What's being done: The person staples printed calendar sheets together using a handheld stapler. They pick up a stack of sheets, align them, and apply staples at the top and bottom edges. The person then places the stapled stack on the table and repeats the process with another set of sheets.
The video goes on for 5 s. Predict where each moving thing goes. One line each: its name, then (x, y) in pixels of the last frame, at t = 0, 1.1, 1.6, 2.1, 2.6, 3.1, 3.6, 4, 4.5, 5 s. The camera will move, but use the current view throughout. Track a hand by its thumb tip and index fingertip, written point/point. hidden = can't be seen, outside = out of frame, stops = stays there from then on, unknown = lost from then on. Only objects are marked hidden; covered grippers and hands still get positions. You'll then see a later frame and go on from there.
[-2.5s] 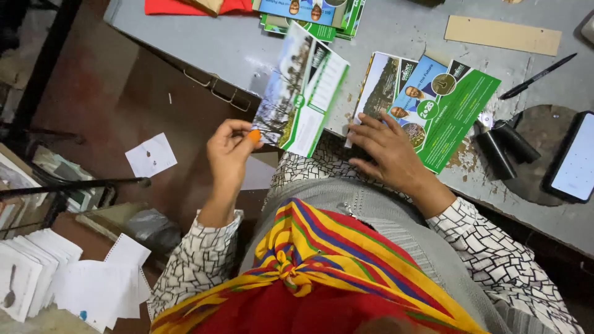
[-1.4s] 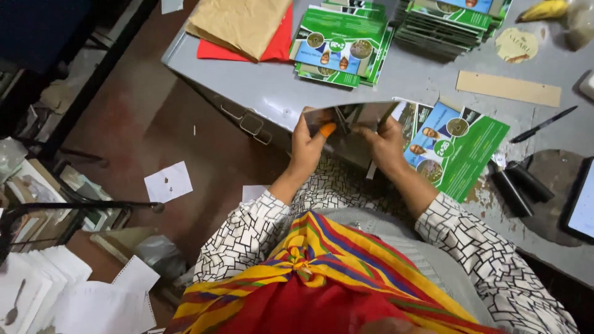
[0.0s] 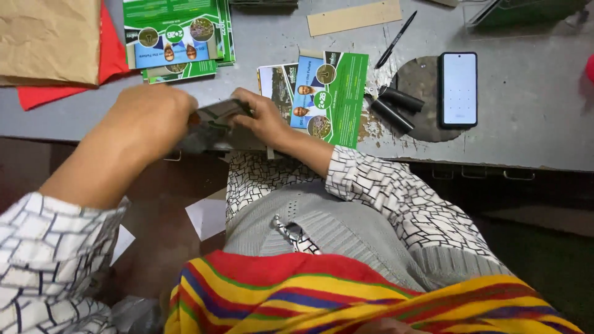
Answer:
calendar sheet stack with tree photos: (212, 121) (138, 136) (141, 138) (122, 143) (125, 139) (187, 120) (199, 121) (176, 107) (141, 146) (142, 149)
black-handled metal plier stapler or punch: (390, 106) (336, 115) (231, 183) (210, 185) (226, 169) (223, 95) (234, 93) (232, 101) (209, 190) (207, 193)
left hand: (178, 126)/(179, 128) (135, 174)/(136, 175) (143, 169)/(141, 204) (129, 176)/(137, 201) (149, 171)/(146, 172) (170, 150)/(164, 133) (178, 143)/(171, 128) (165, 141)/(154, 132) (149, 185)/(146, 203) (146, 181)/(144, 179)
right hand: (233, 118)/(230, 112) (333, 141)/(338, 114) (243, 204)/(241, 196) (214, 204)/(219, 191) (231, 192)/(229, 171) (223, 127)/(210, 98) (240, 126)/(225, 103) (236, 126)/(224, 105) (214, 212)/(220, 199) (208, 212)/(216, 200)

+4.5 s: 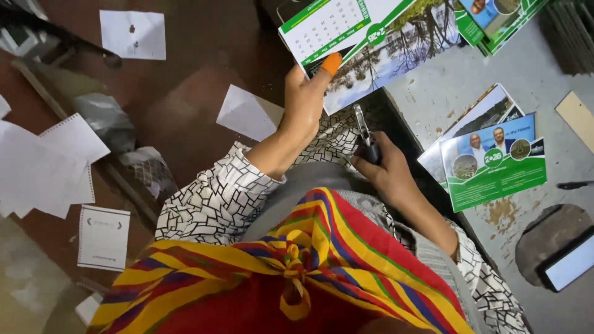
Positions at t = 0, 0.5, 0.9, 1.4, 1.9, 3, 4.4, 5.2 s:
calendar sheet stack with tree photos: (373, 37) (372, 41) (374, 46) (371, 49) (371, 51) (370, 52) (362, 29) (415, 46)
black-handled metal plier stapler or punch: (366, 136) (357, 134) (357, 133) (355, 133) (355, 132) (354, 131) (362, 131) (489, 125)
left hand: (326, 73)/(306, 84) (335, 68)/(331, 64) (338, 70)/(322, 83) (338, 68)/(310, 87) (337, 67)/(308, 87) (336, 66)/(309, 85) (328, 51)/(324, 31) (315, 108)/(358, 77)
right hand: (353, 158)/(362, 151) (343, 151)/(355, 147) (342, 149)/(359, 149) (341, 150)/(357, 149) (343, 150)/(357, 150) (343, 150)/(354, 148) (348, 152)/(359, 144) (453, 144)/(455, 100)

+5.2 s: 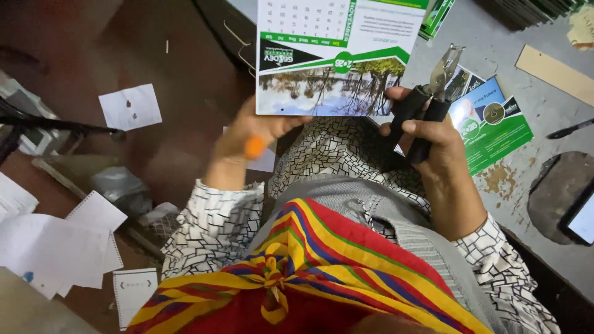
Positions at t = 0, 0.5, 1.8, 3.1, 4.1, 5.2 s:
calendar sheet stack with tree photos: (336, 56) (305, 79) (275, 76) (274, 77) (272, 77) (387, 87)
black-handled metal plier stapler or punch: (429, 102) (392, 111) (335, 134) (336, 134) (332, 131) (444, 181)
left hand: (263, 133)/(301, 94) (334, 122)/(337, 117) (312, 119)/(307, 109) (311, 115)/(306, 105) (310, 113)/(307, 105) (358, 98)/(360, 61)
right hand: (402, 128)/(394, 89) (368, 135)/(362, 106) (321, 158)/(324, 146) (323, 156)/(325, 146) (320, 153)/(324, 149) (417, 200)/(427, 172)

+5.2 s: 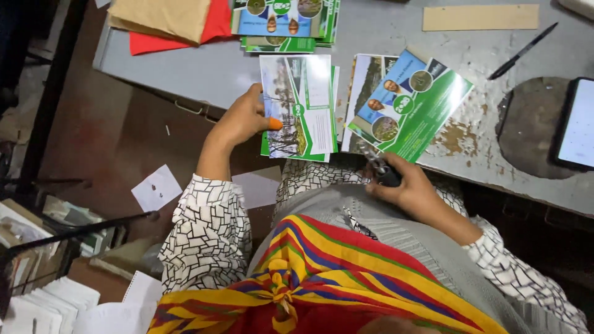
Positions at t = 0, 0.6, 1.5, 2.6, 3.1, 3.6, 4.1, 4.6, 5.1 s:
calendar sheet stack with tree photos: (298, 107) (317, 107) stops
calendar sheet stack with town photo: (369, 83) (369, 83) (381, 96) (443, 107) (434, 113) (435, 117) (404, 152) (324, 123) (256, 109)
black-handled metal plier stapler or punch: (381, 167) (416, 173) (416, 166) (539, 152) (539, 152) (539, 152) (539, 152) (512, 128) (479, 148)
green and blue calendar cover sheet: (410, 107) (410, 107) (430, 94) (435, 95) stops
left hand: (279, 125)/(271, 94) (324, 149)/(328, 139) (358, 128)/(359, 108) (394, 123)/(398, 110) (411, 116)/(412, 109) (423, 127)/(426, 88) (393, 174)/(366, 171) (305, 159)/(298, 144) (246, 154)/(230, 180)
right hand: (366, 193)/(368, 164) (406, 181)/(384, 153) (417, 185)/(413, 147) (460, 118)/(476, 101) (437, 123)/(451, 110) (435, 124)/(447, 114) (437, 150)/(428, 129) (496, 138)/(520, 122) (467, 153)/(471, 133)

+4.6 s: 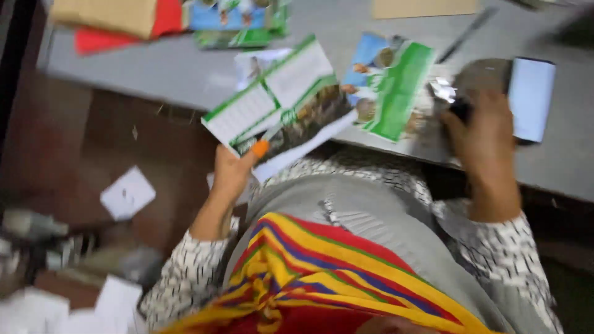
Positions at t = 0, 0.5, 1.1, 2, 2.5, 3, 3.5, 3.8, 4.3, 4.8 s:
calendar sheet stack with town photo: (283, 109) (190, 109) (101, 142) (117, 143) (119, 142) (118, 143) (114, 137) (87, 142) (118, 161) (93, 148)
black-handled metal plier stapler or punch: (455, 102) (426, 123) (181, 187) (180, 180) (180, 180) (178, 180) (180, 177) (181, 182) (162, 138) (167, 138)
left hand: (264, 145)/(257, 131) (204, 144)/(188, 172) (129, 173)/(123, 160) (143, 166)/(139, 160) (146, 164)/(135, 157) (148, 165)/(133, 157) (141, 166)/(136, 160) (116, 169)/(112, 162) (131, 181)/(127, 171) (150, 224)/(159, 186)
right hand: (444, 114)/(463, 97) (418, 130)/(420, 110) (210, 203)/(211, 193) (204, 191)/(206, 186) (202, 192)/(206, 187) (201, 192)/(204, 188) (200, 194)/(207, 186) (206, 195)/(212, 181) (197, 157)/(188, 135) (199, 156)/(190, 128)

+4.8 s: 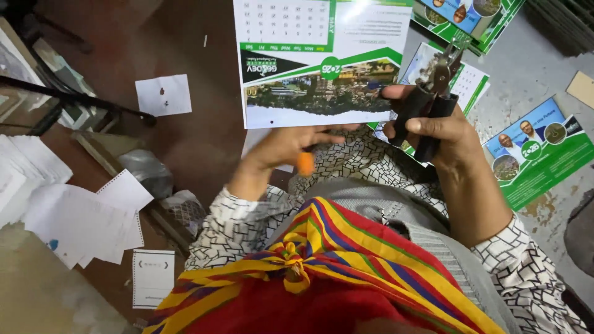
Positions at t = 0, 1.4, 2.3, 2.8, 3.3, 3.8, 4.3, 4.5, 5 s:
calendar sheet stack with town photo: (323, 60) (271, 76) (271, 79) (269, 79) (268, 78) (266, 76) (255, 70) (215, 52) (418, 128)
black-handled metal plier stapler or punch: (429, 102) (345, 131) (342, 131) (342, 131) (342, 130) (341, 130) (331, 126) (340, 154) (476, 179)
left hand: (304, 165)/(330, 132) (316, 124)/(310, 110) (320, 112)/(321, 109) (318, 117)/(316, 107) (316, 116)/(314, 105) (317, 109)/(316, 100) (297, 112)/(280, 97) (272, 100)/(263, 90) (375, 156)/(387, 127)
right hand: (405, 131)/(392, 93) (330, 151)/(339, 147) (331, 147)/(340, 144) (330, 149)/(335, 144) (327, 150)/(332, 145) (327, 151)/(331, 147) (319, 148)/(325, 140) (339, 178)/(341, 165) (443, 194)/(446, 168)

